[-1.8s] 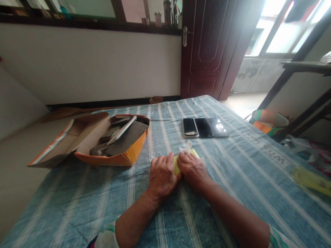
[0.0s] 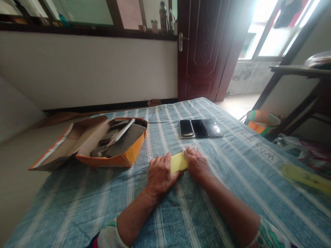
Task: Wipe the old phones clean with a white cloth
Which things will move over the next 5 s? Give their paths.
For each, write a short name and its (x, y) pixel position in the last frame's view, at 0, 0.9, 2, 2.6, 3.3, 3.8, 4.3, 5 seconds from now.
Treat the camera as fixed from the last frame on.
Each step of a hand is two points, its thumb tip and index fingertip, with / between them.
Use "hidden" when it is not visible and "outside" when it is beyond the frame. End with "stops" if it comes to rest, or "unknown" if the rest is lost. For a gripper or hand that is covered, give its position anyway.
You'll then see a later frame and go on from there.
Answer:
white cloth: (188, 152) (198, 161) (196, 155) (195, 163) (197, 151) (186, 146) (183, 146) (191, 144)
left hand: (180, 171)/(170, 156) (181, 173)/(171, 158) (181, 172)/(172, 157) (182, 171)/(172, 159) (181, 173)/(172, 159) (181, 171)/(172, 157) (180, 170)/(169, 153) (180, 165)/(170, 165)
right hand: (187, 157)/(184, 155) (198, 173)/(191, 165) (194, 164)/(189, 157) (190, 176)/(186, 168) (195, 158)/(188, 154) (181, 156)/(179, 159) (175, 159)/(174, 161) (194, 148)/(186, 144)

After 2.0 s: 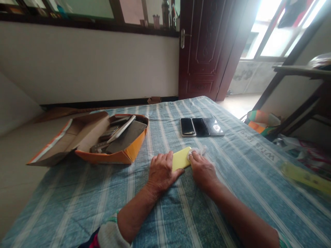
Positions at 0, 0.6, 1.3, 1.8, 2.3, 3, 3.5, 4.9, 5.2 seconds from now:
yellow-backed phone: (180, 159) (181, 159) (181, 160) (179, 161) (176, 163) (181, 156) (173, 157) (172, 151) (175, 149)
white cloth: (197, 153) (196, 161) (198, 150) (186, 144) (184, 145) (192, 143) (181, 143) (189, 134) (189, 146)
left hand: (181, 170)/(173, 155) (182, 169)/(173, 157) (181, 171)/(173, 157) (182, 169)/(173, 155) (181, 168)/(169, 151) (180, 163)/(171, 163) (174, 156)/(167, 162) (168, 155)/(163, 162) (167, 154)/(164, 162)
right hand: (195, 162)/(189, 155) (191, 174)/(186, 166) (195, 156)/(188, 152) (182, 154)/(179, 157) (176, 157)/(175, 159) (195, 146)/(187, 142) (182, 154)/(173, 150) (187, 145)/(178, 139) (191, 142)/(184, 137)

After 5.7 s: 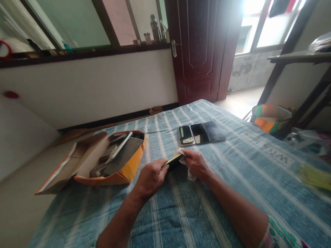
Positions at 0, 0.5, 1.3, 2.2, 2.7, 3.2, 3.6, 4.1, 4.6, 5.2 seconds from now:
yellow-backed phone: (173, 161) (176, 158) (175, 156) (165, 166) (157, 172) (169, 170) stops
white cloth: (186, 161) (185, 154) (188, 161) (171, 164) (175, 168) (183, 157) (183, 156) (190, 165) (199, 154) (184, 158)
left hand: (167, 165)/(169, 167) (173, 160)/(174, 165) (171, 153)/(172, 148) (162, 163)/(167, 162) (148, 176)/(150, 172) (160, 179)/(161, 177) (157, 181)/(161, 168) (157, 182)/(163, 171) stops
right hand: (185, 156)/(177, 155) (184, 159)/(175, 156) (183, 153)/(180, 150) (176, 164)/(164, 153) (178, 165)/(168, 163) (184, 155)/(178, 155) (186, 156)/(178, 153) (190, 158)/(184, 159) (202, 155)/(195, 151) (187, 165)/(179, 163)

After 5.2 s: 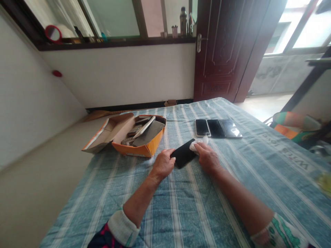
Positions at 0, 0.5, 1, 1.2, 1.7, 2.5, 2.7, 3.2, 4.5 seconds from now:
yellow-backed phone: (184, 154) (184, 154) (183, 158) (183, 159) (187, 159) (185, 163) stops
white cloth: (198, 145) (197, 146) (191, 150) (188, 153) (182, 156) (193, 151) (198, 150) (188, 157) (194, 155)
left hand: (173, 159)/(178, 152) (180, 166)/(177, 153) (181, 169)/(179, 152) (179, 170)/(179, 155) (178, 173)/(179, 156) (180, 176)/(178, 155) (182, 174)/(177, 154) (182, 177)/(178, 155) (175, 177)/(179, 161)
right hand: (200, 151)/(193, 148) (198, 153)/(191, 150) (190, 160)/(185, 154) (187, 162)/(182, 157) (179, 169)/(174, 166) (190, 161)/(183, 156) (197, 156)/(191, 152) (188, 167)/(181, 160) (194, 167)/(187, 160)

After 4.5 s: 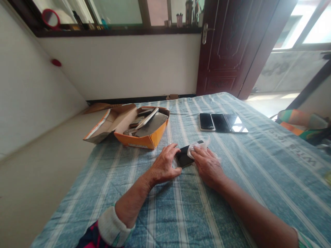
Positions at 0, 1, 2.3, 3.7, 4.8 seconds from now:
white cloth: (198, 148) (196, 148) (197, 150) (196, 152) (186, 153)
left hand: (177, 168)/(182, 153) (178, 168)/(183, 154) (178, 166)/(182, 151) (180, 168)/(182, 149) (179, 167)/(180, 143)
right hand: (196, 159)/(190, 153) (197, 160)/(189, 153) (196, 161)/(189, 154) (197, 168)/(189, 157) (187, 166)/(179, 158)

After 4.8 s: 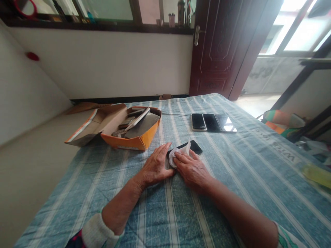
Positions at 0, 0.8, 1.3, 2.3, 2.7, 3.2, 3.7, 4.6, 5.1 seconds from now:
yellow-backed phone: (184, 153) (184, 152) (183, 144) (178, 147) (175, 149) (175, 151) (177, 151) (177, 149) (174, 154)
white cloth: (178, 154) (205, 144) (179, 144) (196, 136) (187, 141) (179, 151) (188, 155) (173, 158) (175, 143)
left hand: (171, 169)/(172, 144) (176, 164)/(176, 149) (172, 154)/(175, 150) (167, 149)/(168, 154) (162, 151)/(162, 161) (161, 157)/(162, 160) (163, 158)/(166, 157) stops
right hand: (179, 167)/(172, 159) (207, 149)/(199, 142) (181, 157)/(172, 149) (199, 139)/(192, 134) (190, 147)/(182, 140) (180, 160)/(172, 156) (186, 165)/(180, 160) (174, 167)/(166, 160) (175, 145)/(171, 144)

